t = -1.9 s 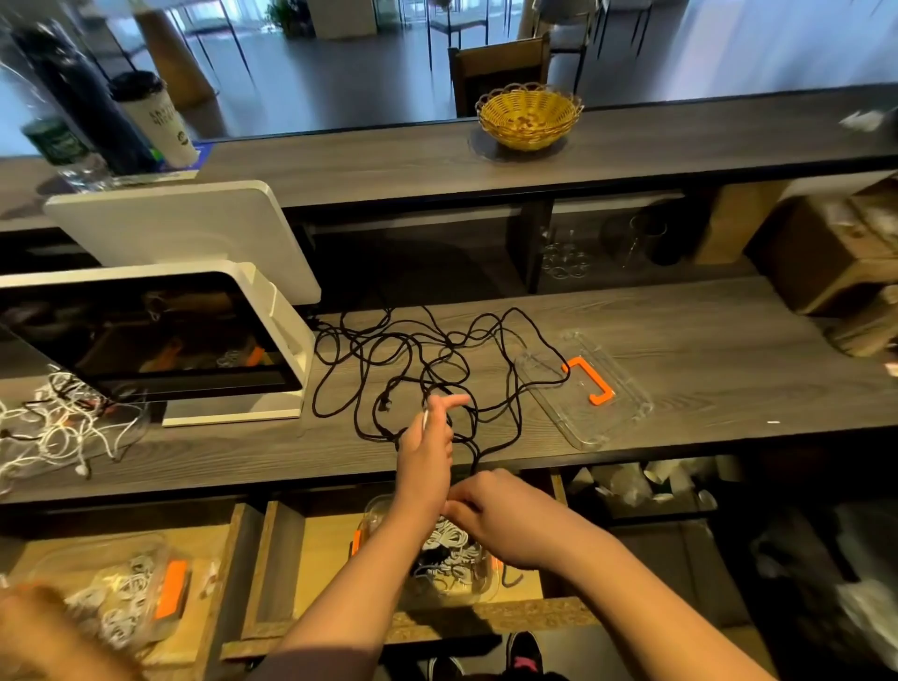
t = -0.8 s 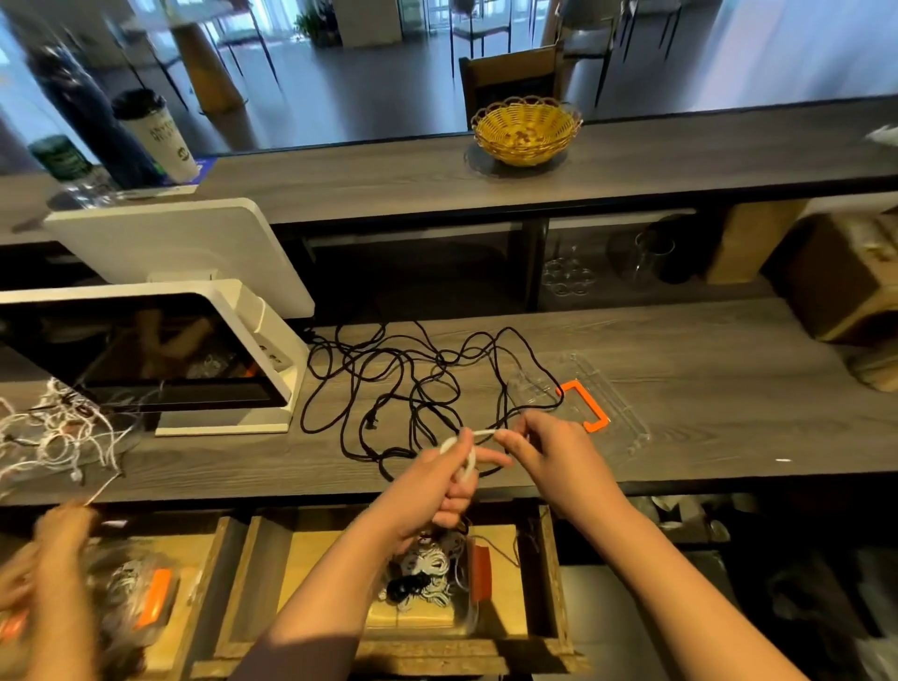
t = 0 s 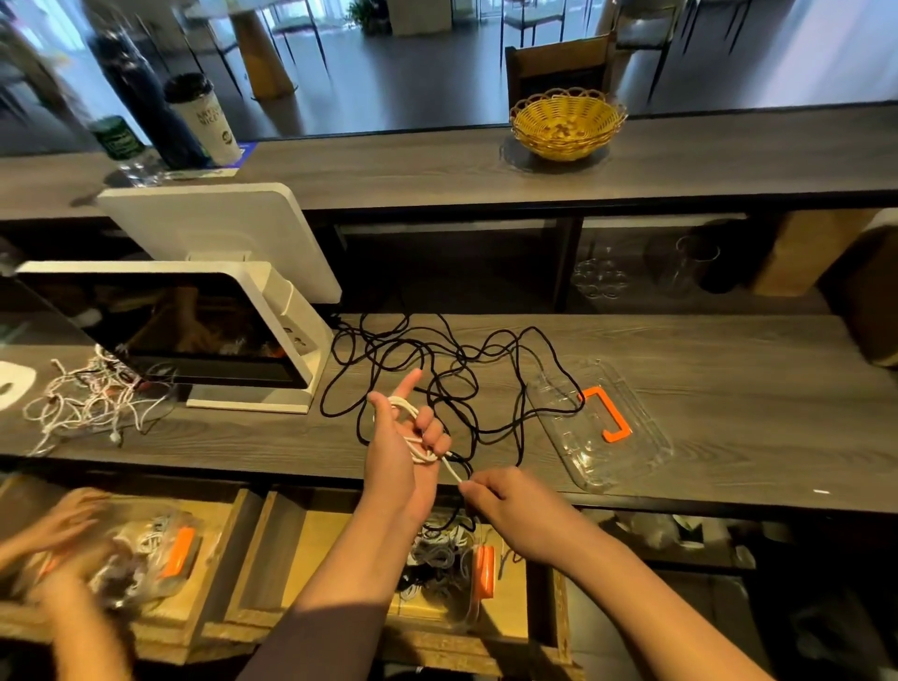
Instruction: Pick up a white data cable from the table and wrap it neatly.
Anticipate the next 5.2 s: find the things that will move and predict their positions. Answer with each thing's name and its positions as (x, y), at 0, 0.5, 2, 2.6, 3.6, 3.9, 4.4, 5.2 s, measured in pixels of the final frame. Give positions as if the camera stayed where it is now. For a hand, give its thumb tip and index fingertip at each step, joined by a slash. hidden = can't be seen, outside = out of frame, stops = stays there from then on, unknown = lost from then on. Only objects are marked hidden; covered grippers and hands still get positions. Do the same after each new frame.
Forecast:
white data cable: (417, 435) (420, 419) (400, 435) (386, 432) (458, 494) (452, 496) (398, 438) (440, 438)
left hand: (375, 387)/(424, 370) (423, 388)/(462, 397) (386, 382)/(430, 375) (351, 393)/(388, 369) (457, 430)/(498, 495) (471, 459)/(504, 487) (363, 391)/(412, 376) (436, 394)/(468, 429)
right hand: (457, 480)/(473, 516) (437, 508)/(451, 535) (451, 439)/(459, 474) (424, 469)/(435, 497) (460, 459)/(485, 460) (475, 452)/(494, 459) (467, 450)/(464, 475) (445, 453)/(432, 478)

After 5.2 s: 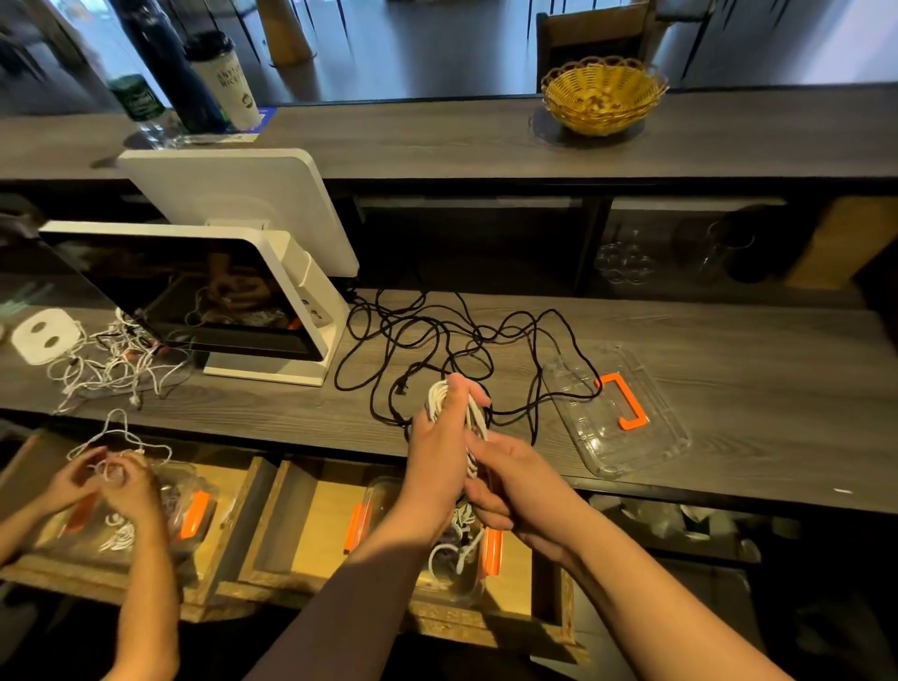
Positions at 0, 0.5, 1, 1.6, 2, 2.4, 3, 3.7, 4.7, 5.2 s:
white data cable: (460, 416) (469, 424) (470, 443) (442, 410) (467, 404) (497, 440) (453, 410) (477, 483) (446, 424) (486, 471)
left hand: (458, 370)/(489, 409) (427, 370)/(472, 382) (466, 397)/(471, 439) (417, 366)/(434, 403) (458, 366)/(449, 417) (491, 392)/(481, 444) (429, 378)/(439, 428) (473, 413)/(450, 476) (436, 424)/(444, 437) (478, 465)/(484, 463)
right hand: (464, 431)/(451, 455) (473, 428)/(470, 445) (461, 443)/(465, 462) (467, 435)/(464, 456) (464, 437)/(474, 460) (500, 399)/(492, 405) (464, 451)/(463, 472) (468, 448)/(469, 452) (453, 481)/(470, 511) (481, 430)/(485, 428)

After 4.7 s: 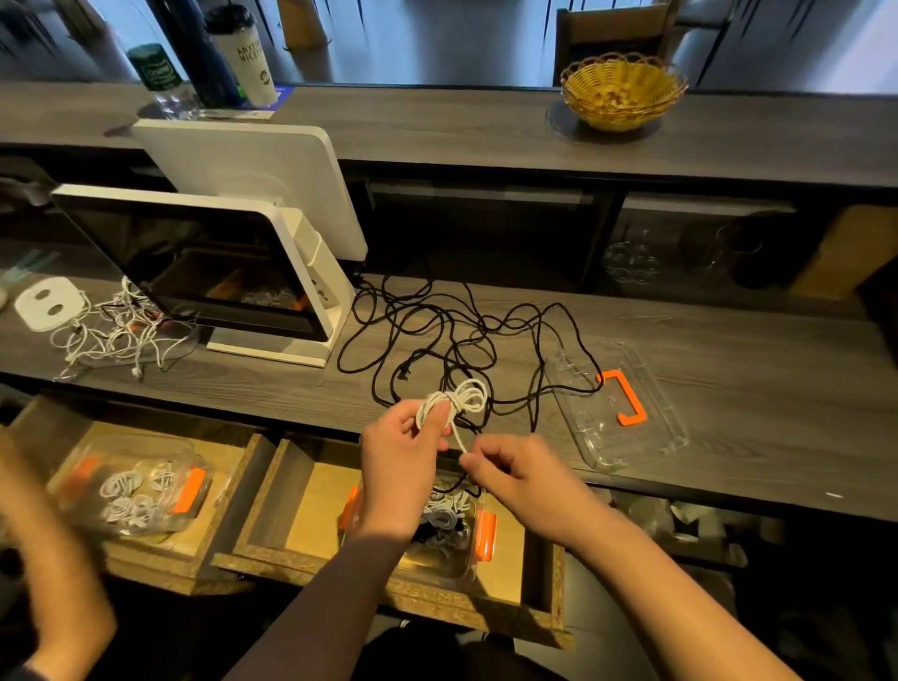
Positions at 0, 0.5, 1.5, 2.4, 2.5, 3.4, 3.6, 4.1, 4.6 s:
white data cable: (453, 403) (489, 449) (448, 405) (502, 437) (505, 436) (482, 437) (482, 437) (486, 451) (471, 430)
left hand: (443, 403)/(451, 416) (483, 444)/(489, 442) (439, 410)/(445, 413) (485, 439)/(504, 431) (484, 434)/(500, 420) (481, 438)/(486, 442) (477, 443)/(485, 440) (477, 454)/(486, 440) (459, 440)/(455, 431)
right hand: (458, 459)/(473, 488) (490, 409)/(492, 408) (446, 433)/(437, 447) (487, 380)/(477, 418) (484, 383)/(476, 421) (481, 399)/(479, 435) (490, 400)/(478, 413) (496, 425)/(470, 429) (465, 443)/(467, 405)

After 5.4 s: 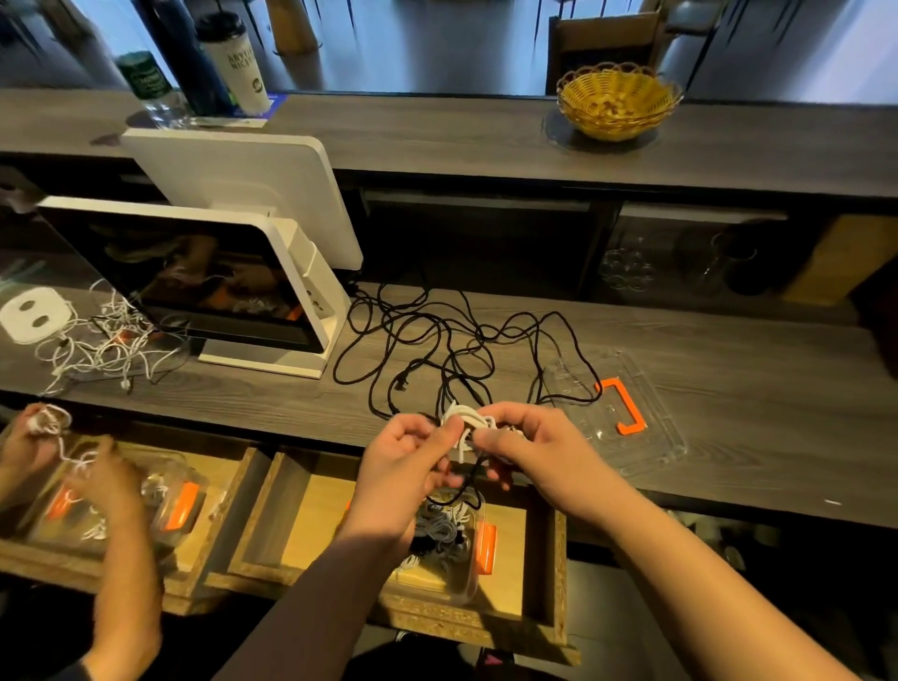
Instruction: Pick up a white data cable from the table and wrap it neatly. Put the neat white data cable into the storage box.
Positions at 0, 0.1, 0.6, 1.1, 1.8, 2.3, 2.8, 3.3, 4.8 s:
white data cable: (469, 425) (467, 430) (407, 438) (350, 490) (407, 505) (431, 477) (431, 477) (431, 477) hidden
black data cable: (446, 351) (446, 351) (446, 351) (446, 351) (446, 351) (452, 358) (466, 346) (462, 323) (434, 343)
left hand: (457, 426)/(454, 437) (458, 429)/(450, 466) (403, 431)/(413, 459) (357, 471)/(373, 481) (414, 482)/(406, 504) (479, 424)/(485, 425) (472, 320)/(482, 323) (421, 260)/(430, 270) (427, 246)/(472, 262)
right hand: (477, 437)/(461, 429) (472, 443)/(458, 432) (438, 450)/(429, 438) (393, 500)/(379, 493) (493, 477)/(504, 470) (521, 424)/(511, 406) (524, 296)/(512, 292) (554, 279)/(541, 274) (468, 259)/(462, 277)

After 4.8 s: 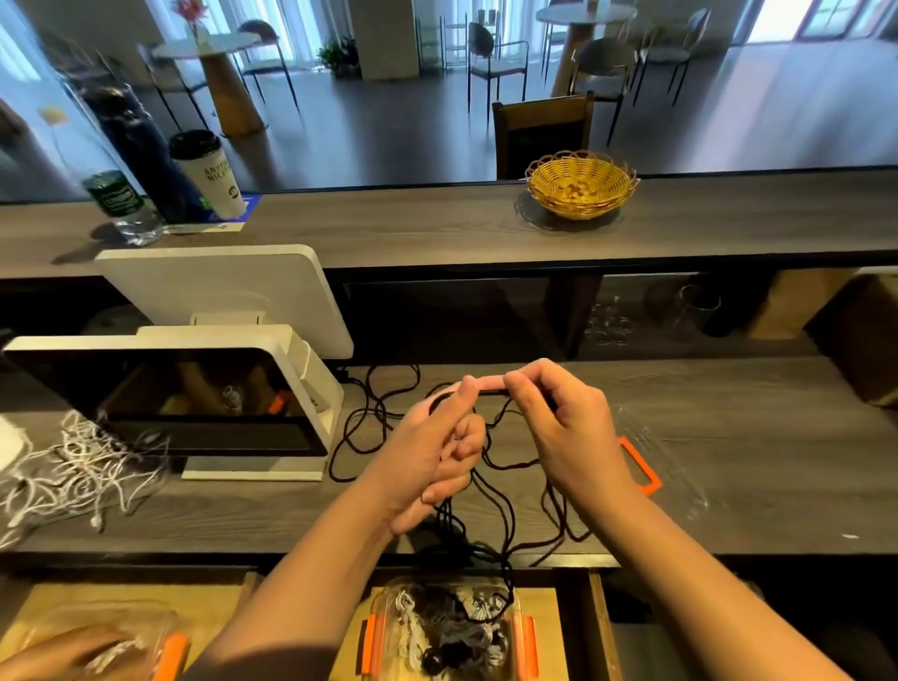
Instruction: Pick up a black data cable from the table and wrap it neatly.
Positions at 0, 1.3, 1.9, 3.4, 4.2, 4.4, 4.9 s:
black data cable: (470, 456) (471, 511) (443, 476) (403, 576) (400, 501) (403, 484) (495, 574)
left hand: (473, 379)/(514, 383) (500, 481)/(546, 559) (403, 407)/(444, 402) (420, 521)/(469, 520) (353, 445)/(400, 416) (363, 429)/(393, 406) (499, 491)/(517, 564)
right hand: (507, 378)/(503, 396) (498, 452)/(498, 461) (503, 475)/(500, 506) (481, 529)/(489, 554) (473, 595)/(464, 642) (498, 603)/(493, 651) (522, 572)/(490, 553)

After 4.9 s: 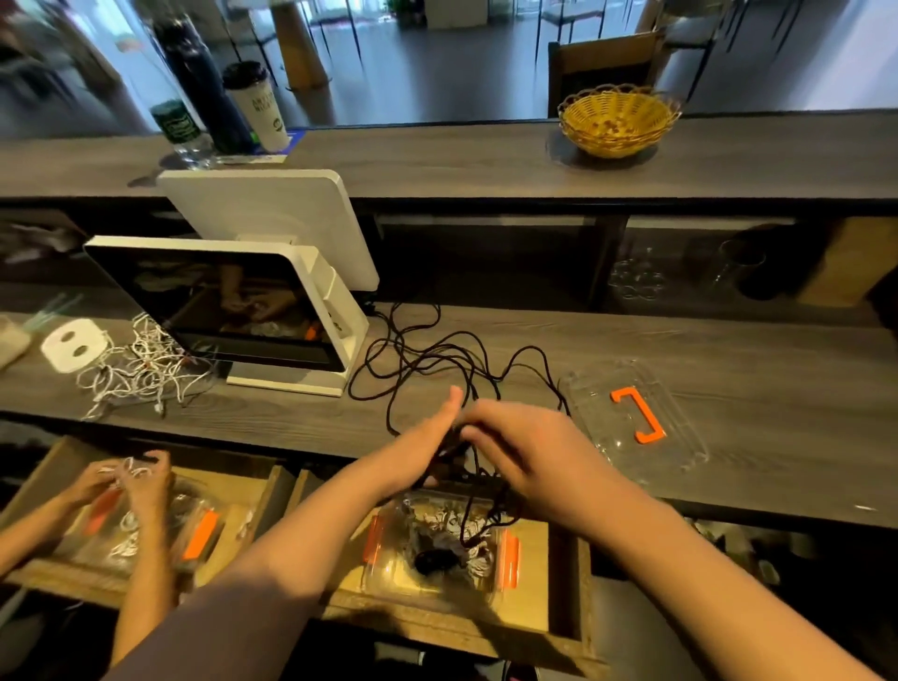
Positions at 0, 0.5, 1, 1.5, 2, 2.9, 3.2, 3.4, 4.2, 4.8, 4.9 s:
black data cable: (452, 447) (443, 442) (396, 374) (374, 354) (431, 381) (413, 413) (397, 384) (387, 385) (441, 421) (379, 414) (381, 414)
left hand: (466, 380)/(481, 452) (461, 411)/(495, 424) (364, 336)/(406, 323) (342, 318)/(377, 311) (440, 345)/(462, 383) (388, 360)/(438, 356) (356, 351)/(400, 330) (342, 357)/(382, 335) (438, 359)/(471, 436) (370, 367)/(419, 359) (364, 368)/(413, 353)
right hand: (464, 432)/(444, 422) (482, 396)/(481, 406) (446, 388)/(438, 418) (410, 436)/(408, 455) (437, 390)/(435, 393) (463, 385)/(466, 414) (466, 407)/(460, 437) (450, 435)/(448, 465) (446, 379)/(440, 380) (462, 398)/(478, 419) (460, 405)/(471, 430)

